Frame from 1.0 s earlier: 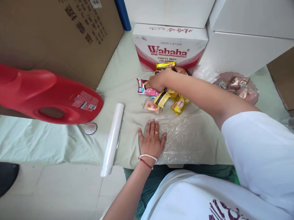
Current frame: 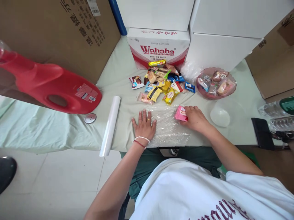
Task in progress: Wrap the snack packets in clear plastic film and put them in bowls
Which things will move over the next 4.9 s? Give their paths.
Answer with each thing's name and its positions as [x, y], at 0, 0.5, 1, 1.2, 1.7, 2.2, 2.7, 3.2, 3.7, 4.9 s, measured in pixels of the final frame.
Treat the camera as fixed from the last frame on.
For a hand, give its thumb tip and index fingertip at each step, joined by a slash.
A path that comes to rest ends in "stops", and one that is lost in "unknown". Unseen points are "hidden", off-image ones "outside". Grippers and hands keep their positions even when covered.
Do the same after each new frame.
pink snack packets: [182, 114] [164, 120] [163, 121] [165, 122] [168, 121] [168, 121] [168, 121] [168, 121] [164, 124] [170, 126]
clear plastic film sheet: [169, 128] [166, 129] [167, 129] [167, 130] [166, 128] [165, 117] [163, 115] [166, 116] [157, 122] [175, 129]
left hand: [154, 120]/[150, 112] [153, 120]/[150, 111] [154, 120]/[150, 111] [153, 119]/[148, 110] [145, 129]/[152, 118] [147, 119]/[147, 124] [153, 132]/[155, 126] [157, 116]/[154, 112] [150, 118]/[147, 113] [169, 134]/[173, 130]
right hand: [180, 121]/[183, 111] [163, 129]/[161, 112] [164, 129]/[161, 116] [165, 131]/[163, 114] [181, 139]/[176, 137] [183, 116]/[182, 118] [166, 107]/[161, 100] [165, 105]/[164, 105] [169, 129]/[159, 126] [183, 130]/[183, 128]

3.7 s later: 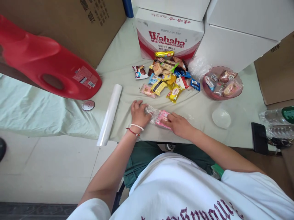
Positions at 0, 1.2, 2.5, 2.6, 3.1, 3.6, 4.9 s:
pink snack packets: [164, 120] [170, 122] [169, 112] [169, 111] [180, 119] [217, 79] [217, 80]
clear plastic film sheet: [158, 117] [175, 125] [170, 113] [169, 111] [180, 119] [217, 79] [217, 80]
left hand: [151, 112]/[148, 107] [169, 131]/[173, 127] [152, 125]/[153, 122] [154, 124]/[153, 120] [184, 123]/[176, 117] [157, 121]/[154, 117] [165, 123]/[165, 123]
right hand: [170, 125]/[160, 122] [183, 128]/[184, 126] [169, 117]/[167, 113] [171, 115]/[170, 111] [187, 119]/[182, 115] [216, 75]/[217, 74] [193, 111]/[191, 110]

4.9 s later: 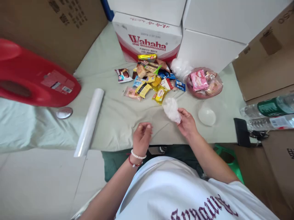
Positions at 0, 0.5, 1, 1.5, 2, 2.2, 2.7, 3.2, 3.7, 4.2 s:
clear plastic film sheet: [171, 109] [161, 120] [149, 126] [160, 127] [160, 127] [163, 125] [163, 132] [173, 135] [163, 130] [143, 115]
clear plastic bowl: [210, 115] [210, 115] [210, 118] [201, 113] stops
left hand: [150, 125]/[150, 126] [154, 127]/[149, 127] [142, 131]/[137, 129] [154, 131]/[148, 129] [147, 127]/[141, 122] [157, 134]/[153, 124] [151, 155]/[154, 150] [165, 125]/[163, 129] [155, 122]/[151, 126] [116, 115]/[117, 116]
right hand: [176, 111]/[176, 110] [174, 125]/[176, 125] [201, 126]/[200, 122] [177, 133]/[175, 118] [172, 117]/[171, 121] [173, 116]/[171, 120] [177, 113]/[178, 117] [173, 117]/[173, 120] [165, 114]/[167, 116] [166, 106]/[169, 108]

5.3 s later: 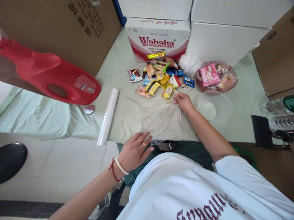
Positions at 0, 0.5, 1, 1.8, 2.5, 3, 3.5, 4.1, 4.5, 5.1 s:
clear plastic film sheet: [161, 119] [163, 119] [168, 120] [166, 122] [168, 122] [168, 121] [168, 121] [167, 122] [161, 126] [160, 126]
green and cream snack packets: [160, 67] [160, 67] [160, 67] [160, 67] [160, 67] [160, 67] [154, 64] [161, 98] [158, 118] [159, 119]
clear packet with orange snack: [143, 92] [143, 92] [143, 92] [143, 92] [163, 92] [182, 81] [184, 82] [186, 84] stops
left hand: [152, 146]/[154, 138] [155, 124]/[151, 112] [155, 125]/[151, 113] [150, 122]/[151, 109] [150, 121]/[149, 109] [149, 118]/[150, 108] unknown
right hand: [174, 96]/[174, 98] [172, 127]/[173, 122] [192, 130]/[190, 125] [149, 96]/[147, 94] [158, 94]/[160, 91] [180, 83]/[179, 80] [156, 72]/[157, 65] [166, 105]/[162, 95] [165, 123]/[161, 114] [165, 125]/[159, 114]

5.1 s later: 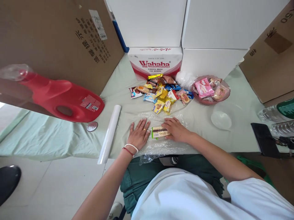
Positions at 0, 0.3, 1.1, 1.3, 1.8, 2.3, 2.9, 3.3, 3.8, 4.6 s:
clear plastic film sheet: [162, 139] [163, 139] [162, 139] [162, 138] [159, 126] [158, 123] [159, 125] [158, 128] [161, 131] [168, 130]
left hand: [149, 131]/[151, 122] [150, 131]/[151, 122] [144, 131]/[145, 121] [137, 147]/[148, 137] [137, 134]/[135, 130] [155, 142]/[163, 131] [158, 138]/[163, 130] [158, 139]/[163, 130] [129, 131]/[135, 130] [167, 141]/[168, 130]
right hand: [166, 138]/[161, 127] [171, 134]/[164, 126] [172, 141]/[167, 124] [188, 156]/[182, 141] [183, 120]/[181, 120] [155, 117]/[151, 112] [155, 118]/[153, 117] [162, 123]/[160, 124] [166, 137]/[155, 136] [182, 129]/[181, 126]

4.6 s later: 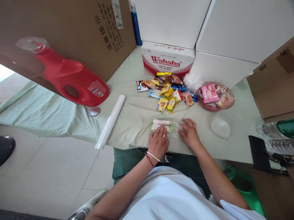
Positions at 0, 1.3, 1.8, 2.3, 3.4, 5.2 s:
clear plastic film sheet: [168, 127] [157, 121] [180, 114] [236, 84] [235, 87] [235, 87]
green and cream snack packets: [163, 126] [158, 121] [175, 114] [235, 84] [235, 87] [235, 87]
pink bowl of wrapped snacks: [216, 97] [216, 97] [216, 97] [216, 97] [216, 96] [233, 104]
left hand: [165, 137]/[167, 127] [153, 126]/[153, 124] [155, 132]/[154, 128] [139, 133]/[138, 131] [151, 136]/[152, 134] [141, 136]/[138, 130]
right hand: [181, 128]/[180, 125] [154, 126]/[155, 124] [170, 121]/[171, 116] [234, 82]/[234, 76] [210, 106]/[213, 107] [205, 104]/[205, 104]

